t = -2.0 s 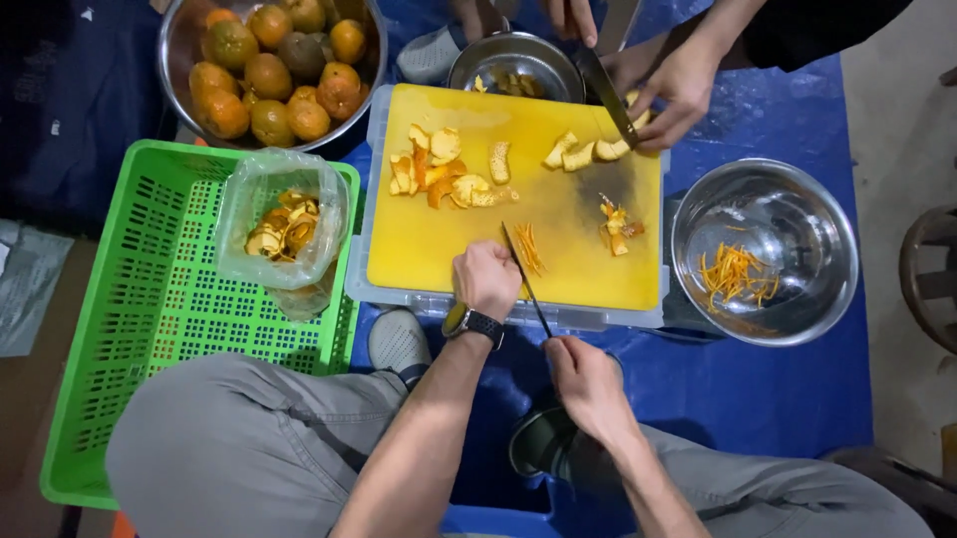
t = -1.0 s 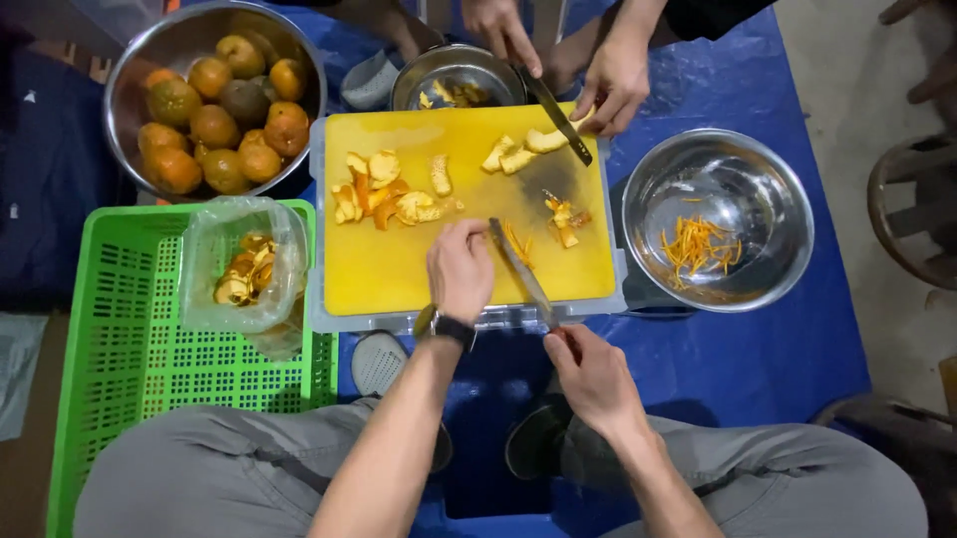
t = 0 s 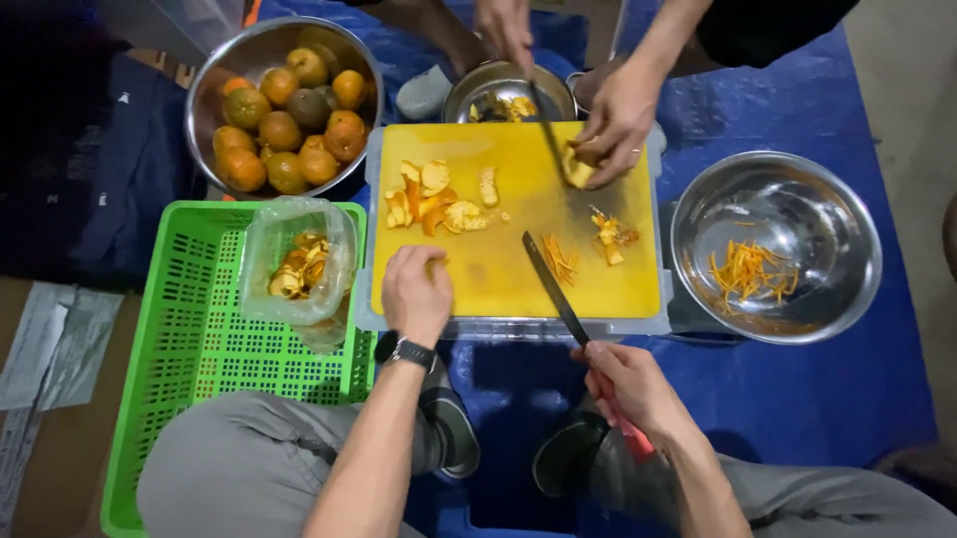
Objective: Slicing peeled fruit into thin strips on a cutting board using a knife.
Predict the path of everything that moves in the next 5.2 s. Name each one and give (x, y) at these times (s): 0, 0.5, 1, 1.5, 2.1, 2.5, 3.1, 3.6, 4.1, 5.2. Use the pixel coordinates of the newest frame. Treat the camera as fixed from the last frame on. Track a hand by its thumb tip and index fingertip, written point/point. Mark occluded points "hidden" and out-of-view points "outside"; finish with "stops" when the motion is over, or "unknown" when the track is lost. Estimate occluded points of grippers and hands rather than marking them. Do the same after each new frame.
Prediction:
red-handled knife: (577, 332) (574, 327) (577, 328) (553, 337) (543, 346) (555, 346) (554, 349) (538, 346) (536, 341) (518, 338)
long piece of orange peel: (489, 187) (489, 187) (489, 174) (500, 274) (497, 289) (504, 295) (475, 262) (488, 275) stops
left hand: (433, 265)/(443, 258) (476, 217)/(481, 229) (499, 194)/(485, 174) (494, 295)/(500, 267) (486, 298)/(487, 275) (474, 274)/(476, 272) (470, 276)/(465, 276) (483, 287)/(483, 276) (497, 292)/(495, 283) (498, 291)/(494, 286)
right hand: (593, 344)/(570, 364) (586, 344)/(569, 365) (586, 341)/(568, 360) (564, 354)/(545, 374) (556, 367)/(542, 383) (564, 365)/(549, 382) (568, 368)/(551, 384) (545, 369)/(534, 385) (544, 364)/(532, 373) (524, 360)/(517, 374)

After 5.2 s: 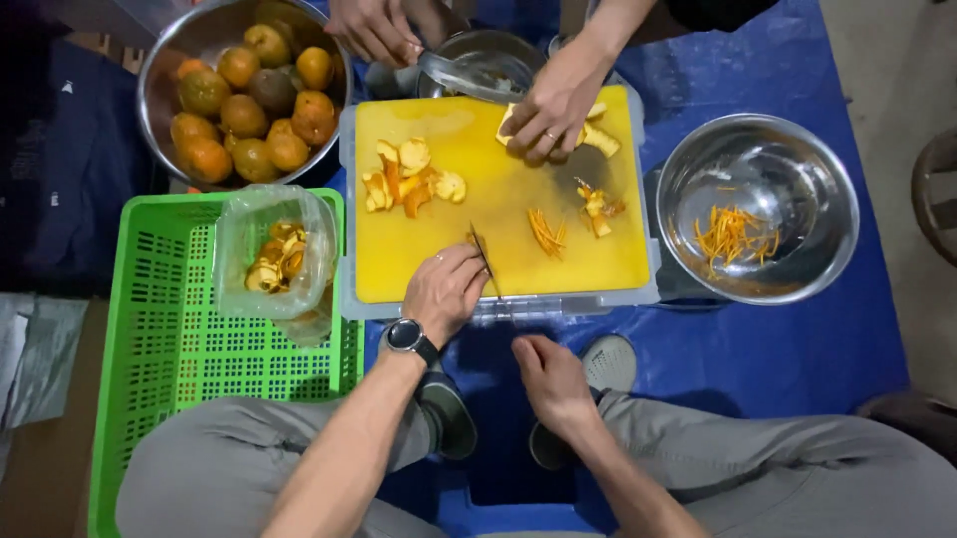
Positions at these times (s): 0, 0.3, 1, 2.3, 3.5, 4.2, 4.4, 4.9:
red-handled knife: (511, 318) (516, 314) (461, 316) (529, 317) (519, 306) (513, 306) (518, 304) (504, 304)
left hand: (488, 272)/(483, 267) (488, 276)/(484, 265) (434, 263)/(431, 266) (471, 254)/(463, 250) (467, 258)/(471, 254) stops
right hand: (519, 341)/(512, 355) (532, 330)/(518, 354) (463, 343)/(474, 343) (548, 338)/(534, 347) (533, 321)/(526, 356) (525, 321)/(518, 356) (531, 317)/(528, 363) (520, 315)/(521, 355)

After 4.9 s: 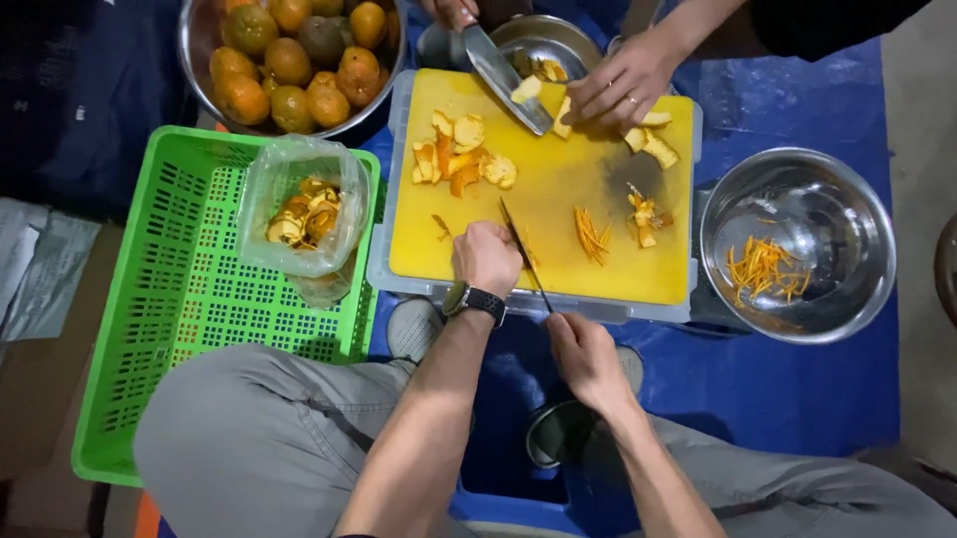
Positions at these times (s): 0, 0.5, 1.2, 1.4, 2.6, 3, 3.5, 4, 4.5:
red-handled knife: (544, 297) (548, 305) (549, 308) (548, 310) (583, 302) (591, 302) (608, 301) (604, 307) (647, 300)
bunch of thin orange peel strips: (591, 235) (591, 235) (591, 235) (591, 235) (591, 235) (589, 237) (607, 233) (607, 233) (621, 237)
left hand: (505, 245)/(509, 244) (504, 247)/(512, 243) (499, 250)/(509, 244) (499, 251)/(510, 244) (500, 246)/(505, 240) (535, 244)/(543, 231) (410, 233)/(411, 230) (453, 244)/(439, 231) (598, 205)/(587, 189)
right hand: (559, 311)/(554, 351) (563, 323)/(557, 374) (560, 330)/(558, 374) (560, 329)/(557, 379) (594, 329)/(573, 344) (601, 322)/(592, 354) (617, 322)/(595, 344) (614, 322)/(595, 339) (656, 325)/(635, 334)

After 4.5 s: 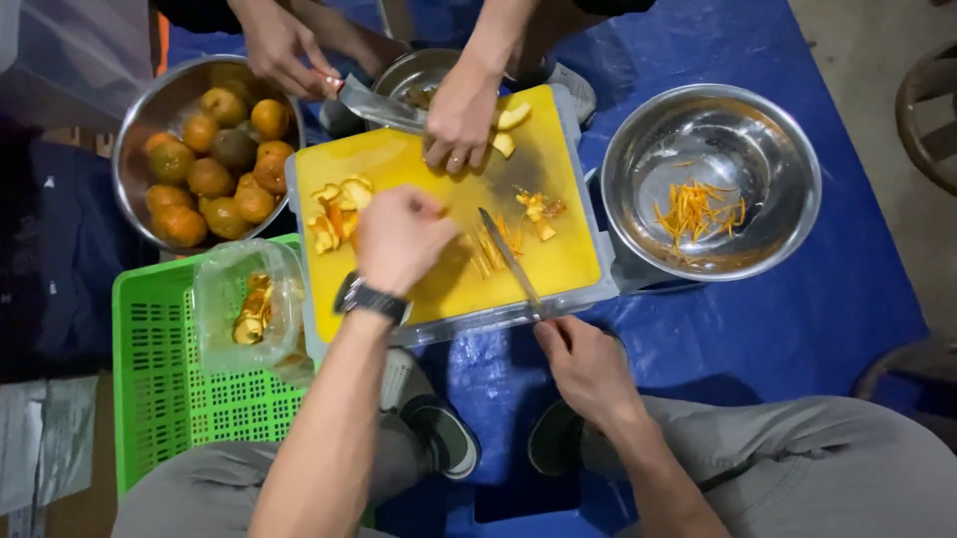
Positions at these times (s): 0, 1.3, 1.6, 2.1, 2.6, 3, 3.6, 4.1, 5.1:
red-handled knife: (532, 299) (528, 300) (528, 306) (525, 330) (569, 305) (789, 275) (680, 277) (581, 288) (570, 288)
bunch of thin orange peel strips: (495, 245) (489, 247) (482, 249) (477, 243) (509, 190) (684, 212) stops
left hand: (447, 228)/(438, 216) (424, 237)/(435, 220) (460, 249)/(458, 241) (485, 249)/(466, 235) (521, 207)/(499, 183) (681, 193)/(663, 165) (603, 340)/(608, 312) (534, 260)/(498, 211) (321, 246)/(323, 234)
right hand: (541, 322)/(537, 333) (534, 326)/(543, 335) (540, 327)/(536, 347) (539, 331)/(530, 363) (588, 307)/(563, 339) (797, 288)/(752, 301) (682, 293)/(666, 307) (578, 312)/(578, 323) (571, 313)/(572, 335)

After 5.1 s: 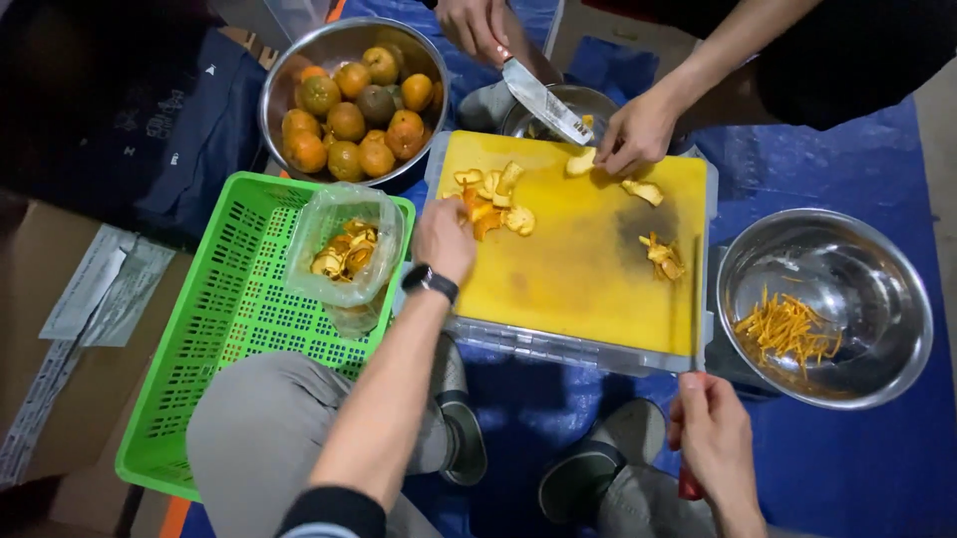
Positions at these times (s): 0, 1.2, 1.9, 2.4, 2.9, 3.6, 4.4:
red-handled knife: (694, 351) (671, 362) (608, 366) (603, 368) (584, 367) (590, 369) (654, 350)
small pale piece of orange peel: hidden hidden (532, 268) (555, 282) (559, 281) (560, 280) (550, 282)
left hand: (463, 221)/(467, 212) (492, 196)/(489, 195) (534, 281)/(530, 285) (556, 297)/(537, 285) (564, 300)/(564, 293) (566, 300)/(565, 290) (561, 317)/(557, 289)
right hand: (689, 374)/(677, 395) (665, 382)/(660, 395) (609, 395)/(600, 404) (606, 392)/(605, 421) (591, 387)/(580, 400) (593, 397)/(593, 425) (655, 373)/(638, 392)

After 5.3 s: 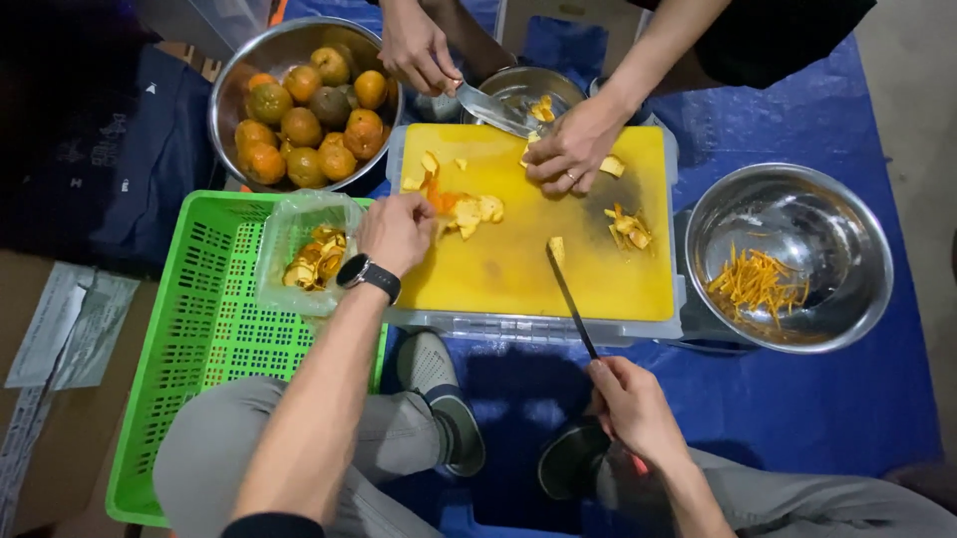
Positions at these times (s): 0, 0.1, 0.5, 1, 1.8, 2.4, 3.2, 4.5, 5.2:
red-handled knife: (585, 336) (581, 338) (575, 348) (597, 345) (590, 331) (588, 322) (579, 316) (592, 338) (579, 326)
wide pithy piece of orange peel: (429, 221) (465, 249) (518, 274) (518, 277) (518, 278) (518, 277) (519, 276) (510, 281) (509, 277)
left hand: (428, 221)/(430, 222) (455, 241)/(457, 233) (513, 271)/(519, 257) (515, 297)/(522, 262) (515, 302)/(520, 263) (515, 301)/(520, 263) (515, 305)/(517, 246) (504, 294)/(511, 261) (500, 297)/(511, 261)
right hand: (591, 362)/(593, 394) (587, 364)/(589, 395) (593, 379)/(599, 404) (613, 369)/(625, 380) (602, 351)/(612, 343) (601, 343)/(609, 339) (587, 339)/(598, 336) (605, 361)/(611, 352) (590, 347)/(598, 334)

